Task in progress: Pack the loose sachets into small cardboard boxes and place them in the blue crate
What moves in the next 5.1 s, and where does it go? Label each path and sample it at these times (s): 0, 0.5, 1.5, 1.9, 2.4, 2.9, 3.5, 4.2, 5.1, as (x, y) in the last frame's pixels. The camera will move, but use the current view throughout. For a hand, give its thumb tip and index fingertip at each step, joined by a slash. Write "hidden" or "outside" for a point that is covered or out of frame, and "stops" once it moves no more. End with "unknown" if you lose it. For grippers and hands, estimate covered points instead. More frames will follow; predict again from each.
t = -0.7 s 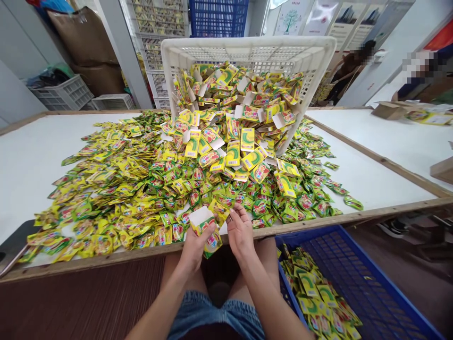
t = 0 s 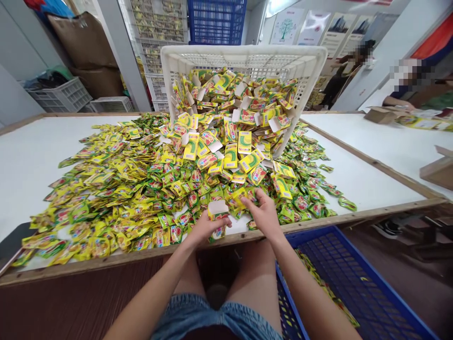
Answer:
bunch of yellow-green sachets: (239, 200) (224, 206) (222, 207) (221, 205) (222, 206) (226, 209) hidden hidden hidden
left hand: (231, 220)/(230, 214) (238, 217)/(235, 213) (237, 218)/(236, 215) (235, 216)/(236, 212) (234, 217)/(233, 208) (236, 219)/(234, 214) (224, 215)/(218, 202) (219, 213)/(222, 211) (224, 216)/(218, 202)
right hand: (240, 200)/(240, 194) (234, 207)/(227, 204) (225, 204)/(222, 201) (220, 199)/(219, 195) (229, 204)/(230, 203) (230, 204)/(232, 205) (235, 209)/(235, 203) (226, 212)/(221, 211) (240, 213)/(235, 207)

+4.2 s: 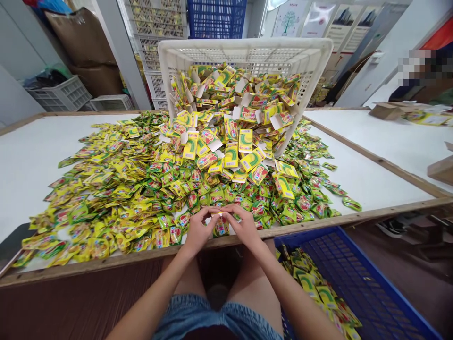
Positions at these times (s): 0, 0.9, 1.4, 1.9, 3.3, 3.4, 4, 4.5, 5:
small yellow cardboard box: (284, 186) (284, 186) (281, 185) (190, 214) (167, 233) (177, 235) (202, 236) (214, 241) (220, 242)
bunch of yellow-green sachets: hidden hidden hidden hidden (209, 211) (211, 211) (221, 218) (229, 221) (234, 219)
left hand: (219, 215)/(222, 212) (224, 217)/(218, 203) (232, 232)/(236, 231) (201, 212)/(200, 206) (176, 228)/(184, 217) (185, 231)/(191, 221) (211, 232)/(213, 223) (216, 228)/(222, 222) (222, 230)/(226, 220)
right hand: (226, 213)/(221, 212) (240, 215)/(235, 208) (277, 191)/(290, 184) (204, 233)/(203, 217) (205, 211)/(208, 207) (207, 210)/(210, 206) (215, 226)/(215, 211) (224, 220)/(225, 212) (232, 222)/(230, 209)

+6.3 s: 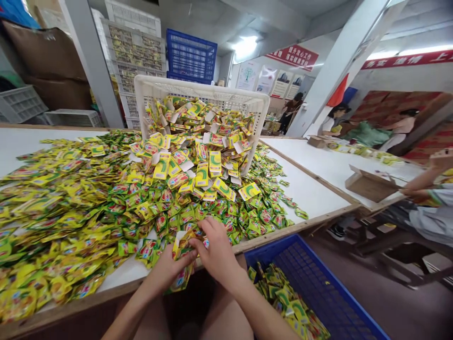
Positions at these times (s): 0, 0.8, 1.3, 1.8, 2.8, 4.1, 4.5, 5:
small yellow cardboard box: (182, 264) (180, 262) (175, 245) (158, 249) (165, 252) hidden hidden hidden
small yellow cardboard box: hidden hidden hidden (198, 244) (198, 244) (202, 238) (113, 248) (104, 266)
left hand: (196, 250)/(195, 240) (197, 255)/(195, 252) (189, 244)/(193, 236) (157, 244)/(151, 230) (163, 239)/(167, 238) (187, 243)/(188, 242) (119, 237)/(127, 225) (119, 252)/(127, 243)
right hand: (194, 239)/(193, 231) (195, 245)/(193, 243) (179, 243)/(178, 244) (167, 245)/(168, 232) (171, 238)/(168, 239) (210, 242)/(215, 228) (147, 248)/(146, 244) (154, 243)/(150, 240)

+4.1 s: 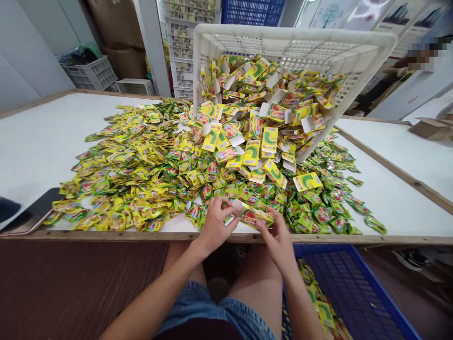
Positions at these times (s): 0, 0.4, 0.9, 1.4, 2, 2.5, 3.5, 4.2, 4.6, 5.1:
small yellow cardboard box: (253, 217) (178, 203) (170, 216) (204, 219) (218, 226) (228, 225) (235, 235) (240, 217) stops
bunch of yellow-green sachets: hidden hidden (202, 202) (225, 200) (228, 201) (250, 195) (246, 221) (242, 205) hidden hidden
left hand: (237, 217)/(238, 217) (183, 196)/(185, 187) (181, 208)/(184, 202) (215, 214)/(217, 205) (238, 222)/(234, 219) (247, 227)/(242, 227) (257, 244)/(253, 232) (255, 219)/(251, 210) (250, 219)/(248, 211) (236, 213)/(230, 198)
right hand: (261, 223)/(266, 211) (200, 211)/(198, 206) (203, 207)/(200, 204) (224, 202)/(223, 200) (236, 203)/(231, 201) (251, 197)/(248, 195) (248, 226)/(243, 222) (249, 204)/(248, 201) (240, 213)/(240, 213) (248, 211)/(248, 204)

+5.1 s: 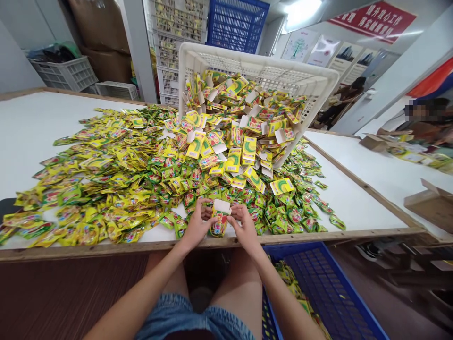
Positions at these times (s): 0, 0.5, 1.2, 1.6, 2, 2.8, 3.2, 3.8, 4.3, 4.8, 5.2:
small yellow cardboard box: (219, 219) (218, 222) (217, 224) (216, 224) (218, 223) (216, 220) (250, 230) hidden hidden hidden hidden
small yellow cardboard box: (282, 186) (282, 186) (282, 186) (282, 186) (282, 186) (282, 186) (282, 186) (282, 186) (218, 243) (141, 256) (138, 240)
left hand: (218, 219)/(213, 204) (217, 218)/(220, 207) (216, 212)/(218, 212) (216, 215)/(219, 214) (216, 222)/(215, 208) (215, 222)/(215, 213) (212, 222)/(208, 206) (218, 230)/(220, 226) (226, 250)/(228, 238) (155, 259)/(157, 252) (151, 236)/(152, 230)
right hand: (229, 216)/(229, 209) (228, 214)/(225, 207) (224, 213)/(220, 213) (223, 218)/(219, 213) (220, 219)/(218, 213) (219, 222)/(215, 212) (253, 235)/(248, 221) (276, 187)/(284, 182) (225, 231)/(218, 234) (146, 219)/(144, 201) (174, 200)/(173, 200)

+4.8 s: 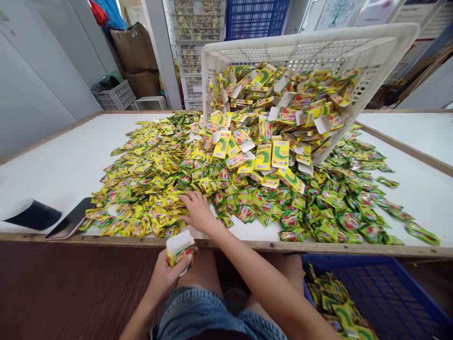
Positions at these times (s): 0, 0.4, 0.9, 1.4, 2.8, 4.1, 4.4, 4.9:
small yellow cardboard box: (180, 251) (177, 236) (229, 218) (219, 216) (253, 228) (244, 224) (247, 219) (245, 219)
bunch of yellow-green sachets: hidden (204, 200) (241, 203) (250, 202) (254, 210) hidden hidden hidden
left hand: (193, 256)/(193, 249) (188, 233)/(187, 228) (234, 219)/(232, 211) (224, 213)/(224, 206) (265, 227)/(260, 223) (254, 227)/(254, 212) (251, 226)/(247, 209) (241, 222)/(240, 214)
right hand: (181, 217)/(179, 200) (204, 200)/(203, 199) (244, 208)/(242, 208) (257, 203)/(253, 204) (264, 206)/(255, 196) (245, 217)/(240, 215) (247, 219)/(244, 217) (250, 217)/(247, 214)

